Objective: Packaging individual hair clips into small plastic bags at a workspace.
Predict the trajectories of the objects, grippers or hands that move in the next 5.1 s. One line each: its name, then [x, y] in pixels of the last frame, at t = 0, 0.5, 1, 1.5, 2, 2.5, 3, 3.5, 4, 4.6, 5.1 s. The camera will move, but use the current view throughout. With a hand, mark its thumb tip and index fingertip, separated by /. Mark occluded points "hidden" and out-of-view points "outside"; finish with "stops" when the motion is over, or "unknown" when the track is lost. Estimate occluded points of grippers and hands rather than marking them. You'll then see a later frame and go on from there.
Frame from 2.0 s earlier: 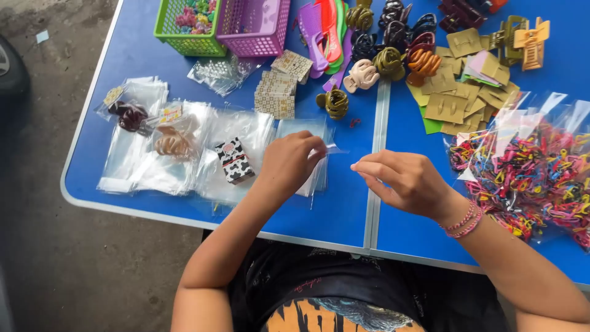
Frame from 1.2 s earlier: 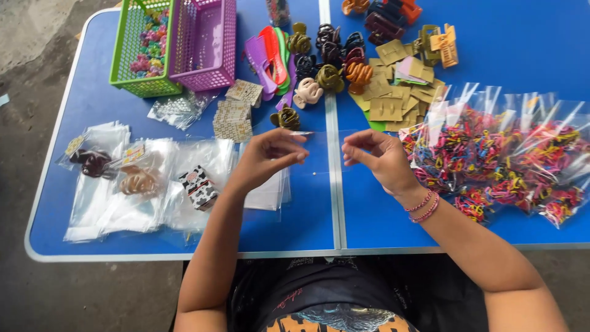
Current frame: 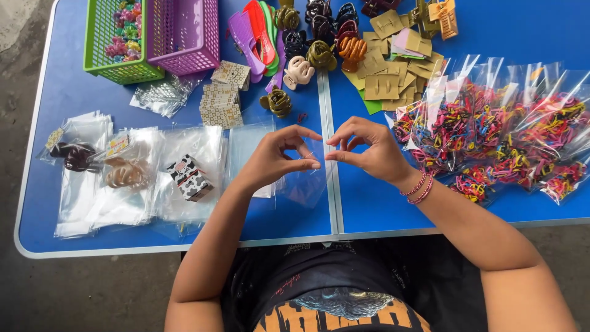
olive green claw hair clip: [277, 102] [277, 102] [277, 102] [277, 102] [270, 98] [319, 110] [322, 121] [321, 118] [324, 115] [314, 125] [312, 130]
small clear plastic bag: [307, 179] [307, 184] [313, 191] [309, 180] [310, 190] [322, 182] [317, 176] [316, 175] [297, 168] [305, 173] [302, 167]
left hand: [320, 169]/[321, 139] [321, 170]/[322, 144] [325, 175]/[324, 156] [320, 158]/[314, 151] [323, 174]/[319, 164] [323, 170]/[318, 161] [321, 159]/[313, 152] [322, 156]/[311, 147] [299, 148]/[290, 136] [313, 156]/[302, 143] [311, 147]/[299, 128]
right hand: [327, 155]/[328, 145] [325, 156]/[329, 150] [325, 160]/[327, 161] [325, 140]/[328, 138] [263, 108]/[261, 86] [323, 110]/[322, 82] [332, 122]/[324, 106] [331, 126]/[324, 111] [332, 122]/[327, 108] [321, 138]/[319, 126] [320, 145]/[318, 134]

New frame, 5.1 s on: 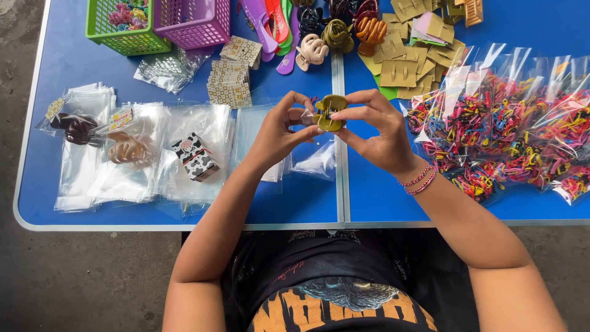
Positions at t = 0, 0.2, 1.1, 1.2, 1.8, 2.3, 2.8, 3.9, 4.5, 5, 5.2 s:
olive green claw hair clip: [329, 113] [328, 118] [329, 114] [329, 114] [330, 117] [330, 123] [328, 126] [332, 142] [327, 133] stops
small clear plastic bag: [315, 150] [315, 144] [314, 148] [314, 148] [318, 148] [320, 155] [319, 156] [313, 167] [308, 158] [305, 161] [304, 167]
left hand: [326, 131]/[314, 110] [325, 130]/[314, 98] [329, 133]/[324, 96] [331, 133]/[326, 97] [330, 129]/[325, 93] [327, 127]/[329, 108] [318, 121]/[322, 109] [323, 124]/[333, 124] [314, 114]/[327, 115] [317, 120]/[340, 115] [311, 134]/[342, 126]
right hand: [336, 129]/[335, 117] [332, 131]/[332, 123] [329, 132]/[332, 119] [329, 129]/[332, 116] [334, 120]/[335, 107] [346, 130]/[346, 120] [345, 136]/[344, 130] [347, 143]/[348, 142] [351, 119]/[347, 93] [339, 159]/[328, 111] [339, 157]/[331, 117]

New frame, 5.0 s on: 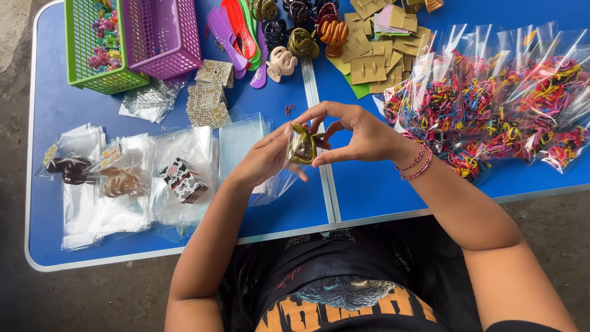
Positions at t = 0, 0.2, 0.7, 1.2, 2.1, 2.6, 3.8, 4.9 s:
olive green claw hair clip: [303, 145] [300, 145] [305, 136] [304, 134] [306, 155] [306, 160] [305, 130] [295, 139]
small clear plastic bag: [283, 171] [283, 177] [289, 174] [290, 172] [284, 176] [285, 180] [299, 156] [294, 158]
left hand: [289, 129]/[313, 120] [282, 144]/[316, 131] [299, 185]/[310, 119] [299, 189]/[307, 121] [302, 183]/[312, 140] [303, 184]/[321, 147] [317, 151]/[319, 135] [293, 136]/[304, 102]
right hand: [313, 164]/[295, 120] [314, 162]/[299, 125] [317, 152]/[305, 122] [314, 153]/[304, 123] [308, 176]/[291, 138] [305, 164]/[289, 138] [306, 131]/[302, 114] [303, 154]/[299, 133]

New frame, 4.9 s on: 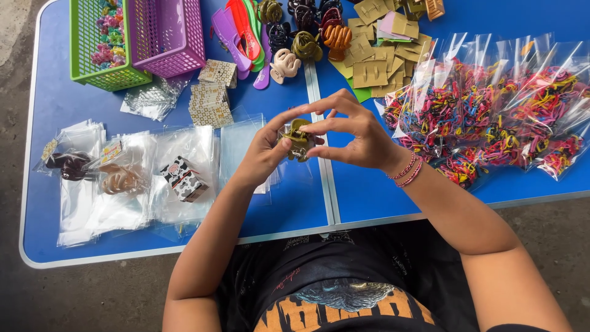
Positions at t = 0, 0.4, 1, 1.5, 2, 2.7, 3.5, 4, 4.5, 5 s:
olive green claw hair clip: [299, 139] [300, 138] [299, 153] [303, 144] [302, 154] [287, 176] [293, 154] [297, 147] [312, 163] [298, 141]
small clear plastic bag: [297, 159] [297, 160] [298, 167] [299, 162] [299, 163] [287, 176] [298, 148] [303, 142] [319, 158] [301, 137]
left hand: [297, 136]/[309, 104] [297, 133]/[306, 134] [299, 134]/[312, 142] [306, 144]/[304, 138] [305, 151]/[305, 148] [309, 154]/[310, 154] [311, 172]/[312, 126] [314, 173]/[316, 126] [320, 188]/[326, 154] [318, 159]/[312, 115]
right hand: [307, 155]/[303, 134] [313, 140]/[312, 143] [314, 144]/[311, 139] [309, 150]/[306, 137] [311, 161]/[309, 152] [303, 186]/[299, 178] [311, 161]/[302, 152] [327, 116]/[326, 107] [323, 140]/[320, 139] [326, 126]/[321, 89]

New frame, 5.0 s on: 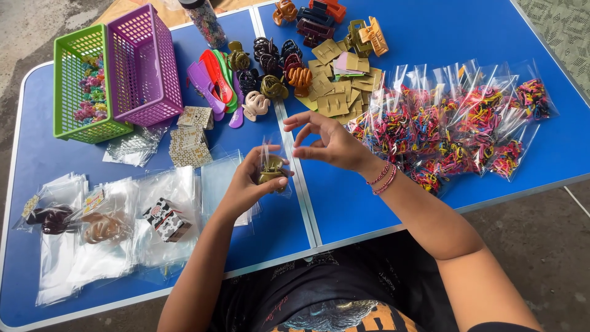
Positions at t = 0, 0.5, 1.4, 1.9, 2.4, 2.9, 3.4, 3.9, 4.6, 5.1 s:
olive green claw hair clip: [271, 172] [282, 172] [280, 169] [290, 167] [291, 170] [288, 170] [280, 167] [279, 172] stops
small clear plastic bag: [273, 168] [278, 168] [277, 164] [286, 161] [289, 163] [286, 163] [277, 161] [276, 168] stops
left hand: [290, 186]/[281, 147] [286, 171]/[283, 149] [273, 159]/[269, 156] [276, 159]/[273, 154] [282, 161]/[277, 159] [273, 158]/[274, 159] [259, 152]/[262, 155] [276, 159]/[274, 149] [280, 158]/[276, 161] [265, 149]/[266, 145]
right hand: [293, 156]/[285, 124] [291, 155]/[287, 137] [284, 165]/[279, 147] [288, 149]/[289, 143] [284, 154]/[285, 150] [284, 153]/[286, 149] [286, 145]/[289, 145] [285, 151]/[287, 150] [284, 151]/[285, 150] [285, 149]/[283, 143]

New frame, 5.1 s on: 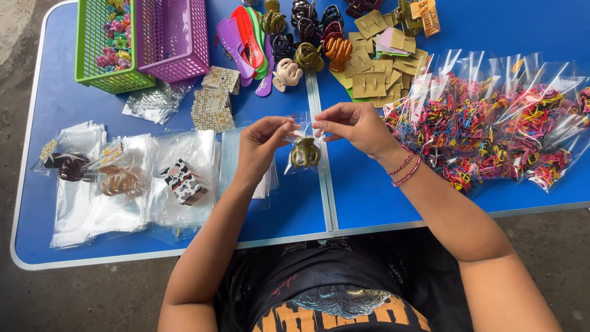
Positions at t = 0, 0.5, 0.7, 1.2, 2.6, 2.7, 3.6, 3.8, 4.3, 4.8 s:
olive green claw hair clip: [305, 152] [313, 153] [306, 152] [303, 149] [379, 160] [385, 161] stops
small clear plastic bag: [303, 147] [313, 149] [306, 148] [304, 145] [373, 157] stops
bundle of cow-print cards: [183, 182] [183, 182] [183, 182] [183, 182] [183, 182] [183, 182] [131, 194] [123, 200] [127, 203] [127, 203]
small clear plastic bag: hidden hidden hidden hidden [235, 166] [235, 166] [237, 175] [195, 121] [243, 118] [268, 133]
left hand: [295, 123]/[296, 119] [299, 132]/[303, 120] [291, 130]/[299, 129] [285, 129]/[297, 132] [177, 179]/[133, 171] [195, 176]/[148, 170] [130, 196]/[86, 183] [132, 202]/[95, 187] [238, 204]/[199, 161] [241, 141]/[235, 135]
right hand: [316, 126]/[314, 119] [320, 123]/[317, 116] [321, 125]/[318, 122] [323, 124]/[321, 125] [315, 172]/[308, 170] [271, 192]/[266, 190] [204, 158]/[207, 157] [204, 135]/[208, 137] [254, 130]/[255, 133] [279, 136]/[284, 101]

